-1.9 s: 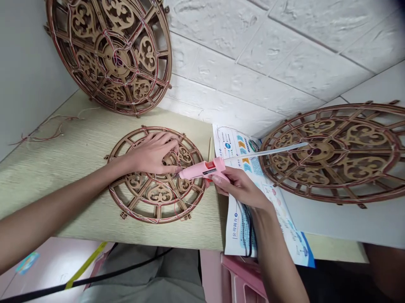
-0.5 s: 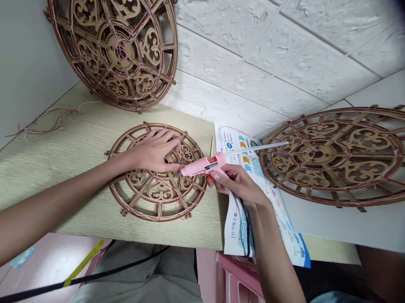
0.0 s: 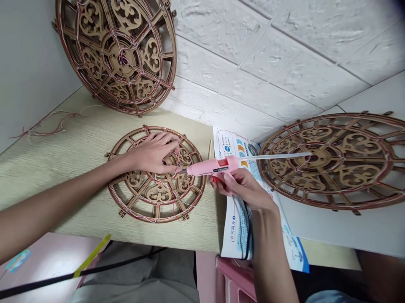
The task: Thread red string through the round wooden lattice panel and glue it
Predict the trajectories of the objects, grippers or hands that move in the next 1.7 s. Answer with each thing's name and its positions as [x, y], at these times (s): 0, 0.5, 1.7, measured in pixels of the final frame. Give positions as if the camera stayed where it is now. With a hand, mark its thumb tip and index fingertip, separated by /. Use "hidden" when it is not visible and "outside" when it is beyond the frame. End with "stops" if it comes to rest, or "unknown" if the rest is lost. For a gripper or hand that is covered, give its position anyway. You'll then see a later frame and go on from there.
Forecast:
pink hot glue gun: [220, 167] [217, 165] [233, 161]
right hand: [221, 176]/[219, 191] [224, 175]/[226, 191] [231, 194]/[218, 177]

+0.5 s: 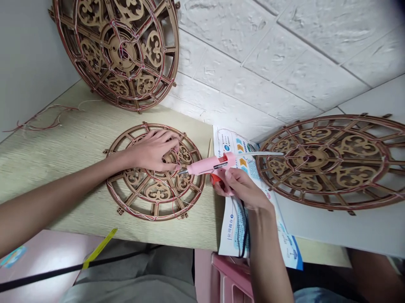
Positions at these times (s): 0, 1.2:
pink hot glue gun: [218, 164] [234, 160]
right hand: [225, 174]/[225, 190] [231, 194]/[218, 176]

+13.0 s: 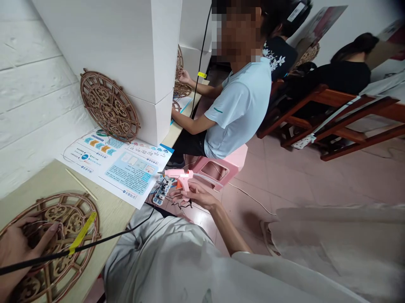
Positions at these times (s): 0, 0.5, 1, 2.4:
pink hot glue gun: [182, 176] [180, 175] [155, 164] [96, 172]
right hand: [181, 193]/[176, 190] [179, 195]/[172, 184] [150, 179]/[154, 177] [102, 197]/[101, 184]

